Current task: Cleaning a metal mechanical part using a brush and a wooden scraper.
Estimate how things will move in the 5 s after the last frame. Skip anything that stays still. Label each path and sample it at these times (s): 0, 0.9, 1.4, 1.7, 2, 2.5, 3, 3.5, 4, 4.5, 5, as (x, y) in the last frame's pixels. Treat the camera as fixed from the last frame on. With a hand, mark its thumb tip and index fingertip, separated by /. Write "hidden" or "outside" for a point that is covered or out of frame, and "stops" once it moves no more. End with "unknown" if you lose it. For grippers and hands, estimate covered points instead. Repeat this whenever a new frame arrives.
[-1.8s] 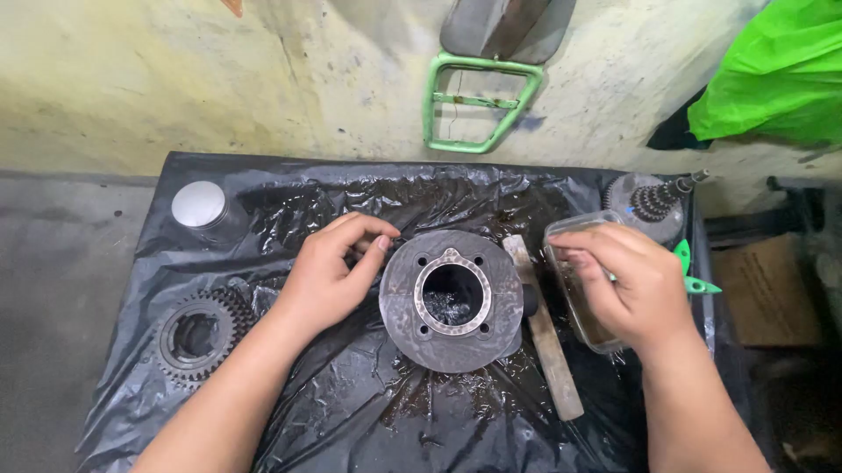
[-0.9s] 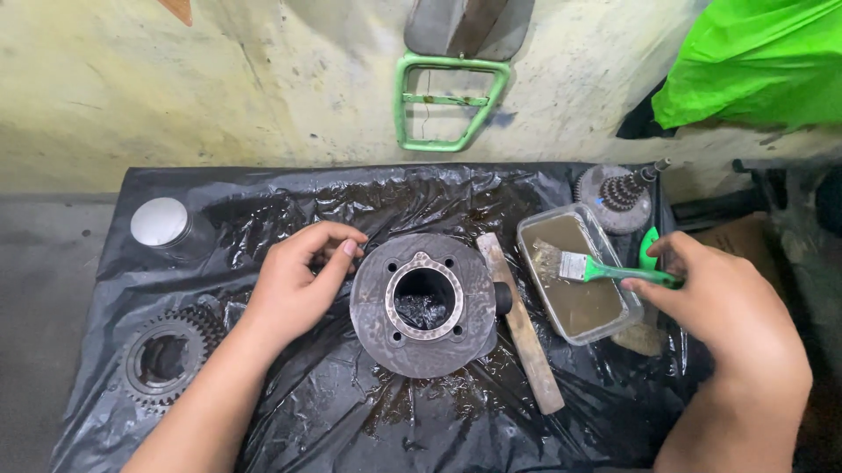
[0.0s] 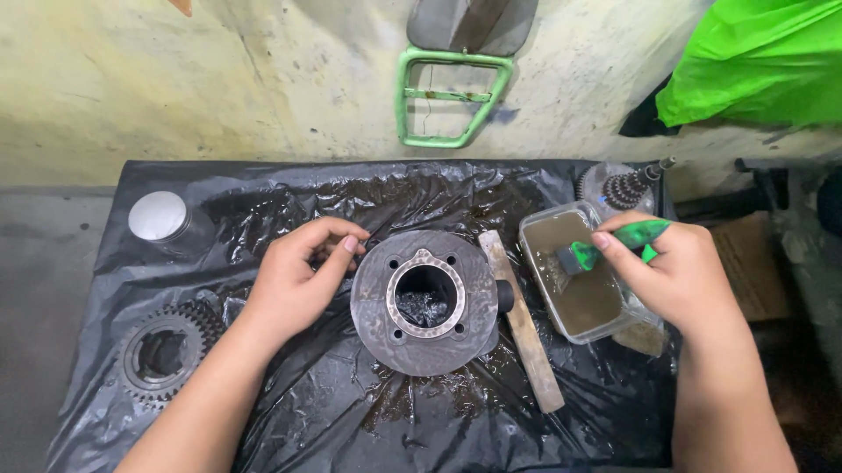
green-handled paintbrush with metal ferrule: (601, 247) (638, 236) (634, 243) (646, 243) (655, 238) (663, 236) (670, 235) (643, 235) (635, 241) (629, 245) (629, 245)
right hand: (603, 240)/(600, 238) (652, 221)/(648, 226) (655, 208)/(648, 229) (683, 202)/(666, 222) (717, 195)/(680, 228) (735, 191)/(681, 223) (748, 200)/(692, 225) (665, 214)/(648, 225) (646, 223)/(640, 234) stops

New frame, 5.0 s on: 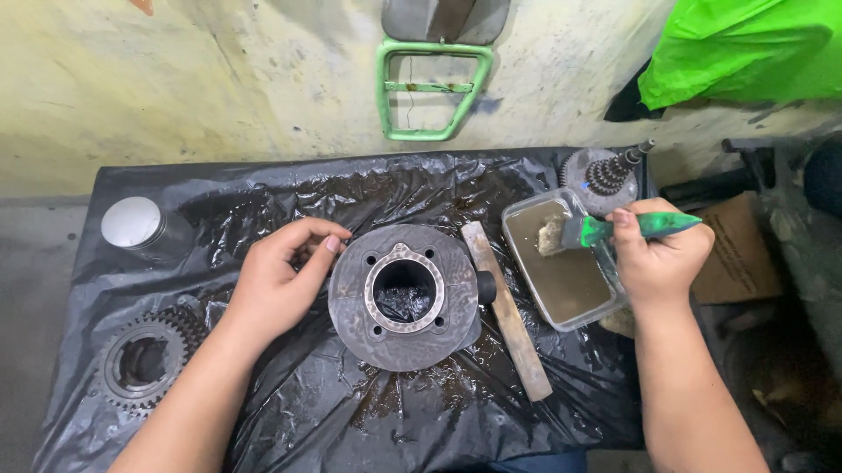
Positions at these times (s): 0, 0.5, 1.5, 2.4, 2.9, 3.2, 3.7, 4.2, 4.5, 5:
green-handled paintbrush with metal ferrule: (606, 230) (608, 231) (611, 230) (620, 229) (661, 213) (671, 211) (705, 210) (681, 210) (670, 210) (640, 222)
right hand: (622, 208)/(618, 223) (625, 207)/(617, 222) (626, 208)/(621, 220) (644, 203)/(630, 218) (730, 184)/(683, 210) (748, 183)/(695, 204) (804, 199)/(744, 205) (757, 180)/(704, 202) (736, 177)/(692, 201) (677, 176)/(648, 205)

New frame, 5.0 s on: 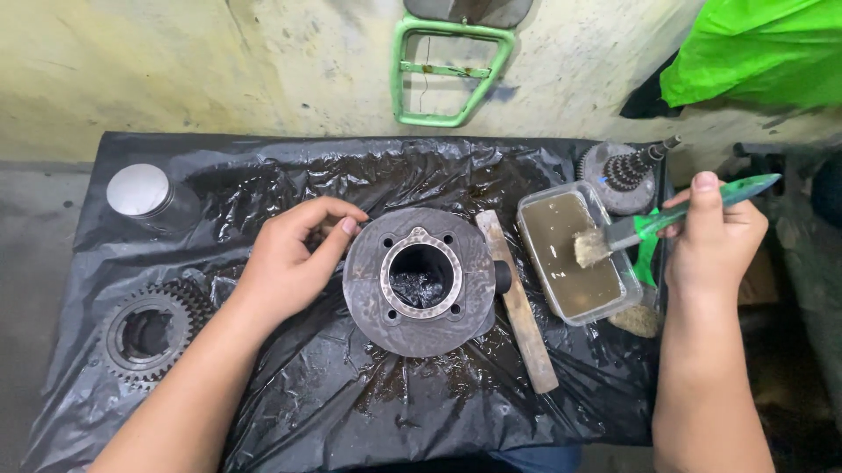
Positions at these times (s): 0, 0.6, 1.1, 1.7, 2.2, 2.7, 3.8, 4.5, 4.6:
right hand: (705, 175)/(670, 204) (701, 177)/(670, 203) (694, 177)/(665, 208) (700, 177)/(671, 202) (695, 176)/(665, 205) (694, 176)/(663, 207) (686, 178)/(660, 209) stops

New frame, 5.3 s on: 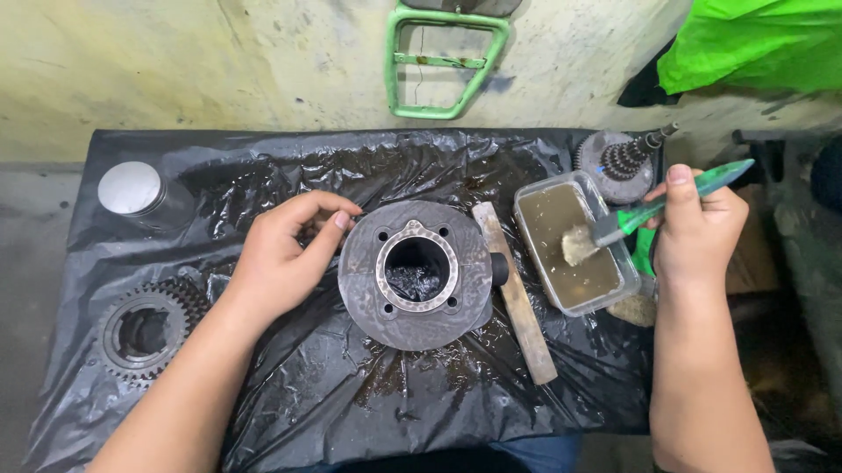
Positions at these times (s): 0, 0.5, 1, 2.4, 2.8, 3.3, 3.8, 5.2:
green-handled paintbrush with metal ferrule: (643, 213) (642, 211) (641, 205) (690, 205) (700, 202) (598, 251) (564, 228) (430, 212)
left hand: (344, 218)/(357, 214) (346, 218)/(357, 215) (345, 218)/(356, 215) (345, 218)/(359, 214) (344, 218)/(357, 215) (349, 221)/(362, 222) (347, 222)/(360, 220) (263, 178)/(273, 158)
right hand: (677, 168)/(652, 195) (683, 166)/(654, 193) (683, 165)/(654, 191) (751, 177)/(710, 198) (795, 177)/(734, 185) (653, 243)/(622, 232) (605, 197)/(585, 209) (444, 214)/(443, 199)

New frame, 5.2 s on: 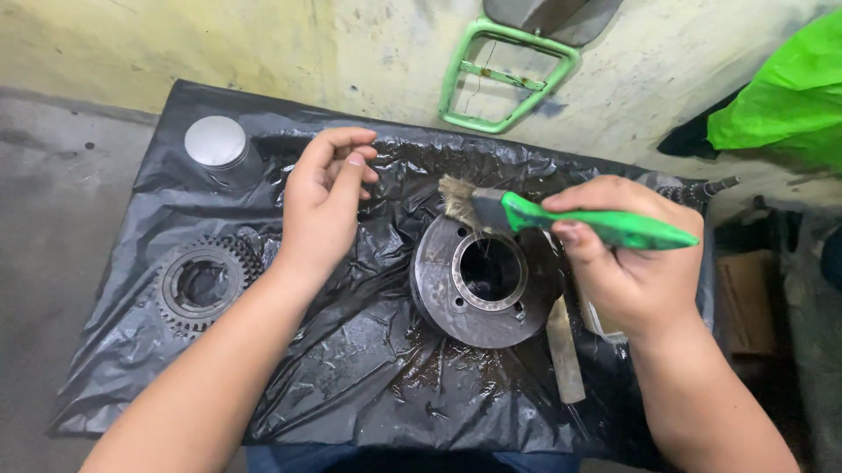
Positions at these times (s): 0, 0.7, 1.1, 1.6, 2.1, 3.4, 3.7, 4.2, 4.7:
green-handled paintbrush with metal ferrule: (542, 218) (519, 322) (577, 338) (641, 316) (631, 315) (659, 268) (703, 237) (668, 218) (594, 185)
left hand: (358, 157)/(371, 140) (355, 155)/(372, 147) (361, 158)/(378, 150) (365, 161)/(381, 154) (382, 174)/(403, 168) stops
right hand: (563, 222)/(552, 207) (553, 366)/(531, 326) (628, 359)/(594, 335) (690, 319)/(657, 302) (688, 301)/(651, 296) (714, 241)/(682, 250) (766, 217)/(725, 230) (725, 190)/(697, 208) (646, 154)/(616, 171)

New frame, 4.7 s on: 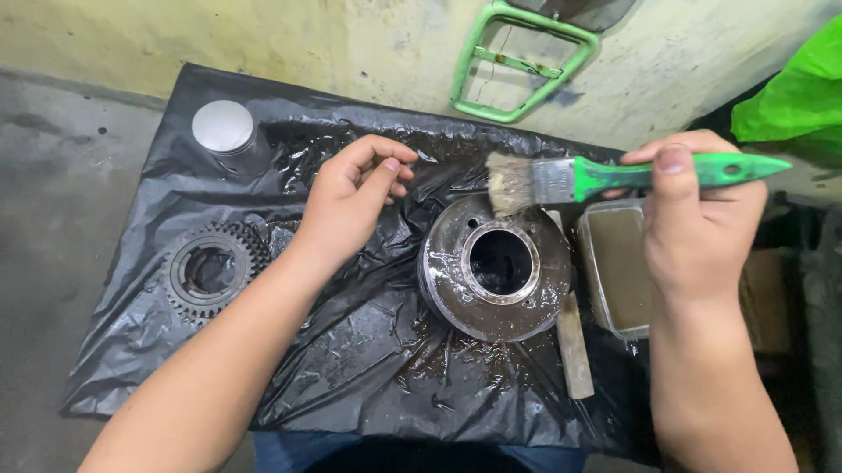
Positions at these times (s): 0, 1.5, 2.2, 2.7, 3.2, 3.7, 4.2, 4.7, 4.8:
green-handled paintbrush with metal ferrule: (616, 177) (518, 353) (706, 300) (709, 245) (694, 250) (694, 250) (694, 250) (681, 251) (688, 246)
left hand: (393, 163)/(412, 160) (381, 153)/(400, 148) (391, 159)/(408, 154) (397, 162)/(414, 157) (401, 168)/(419, 165) stops
right hand: (672, 144)/(637, 163) (534, 400)/(525, 377) (749, 332)/(733, 304) (744, 225)/(717, 236) (739, 244)/(816, 212) (573, 358)/(599, 340) (694, 289)/(708, 294) (714, 238)/(731, 229) (719, 235)/(738, 219)

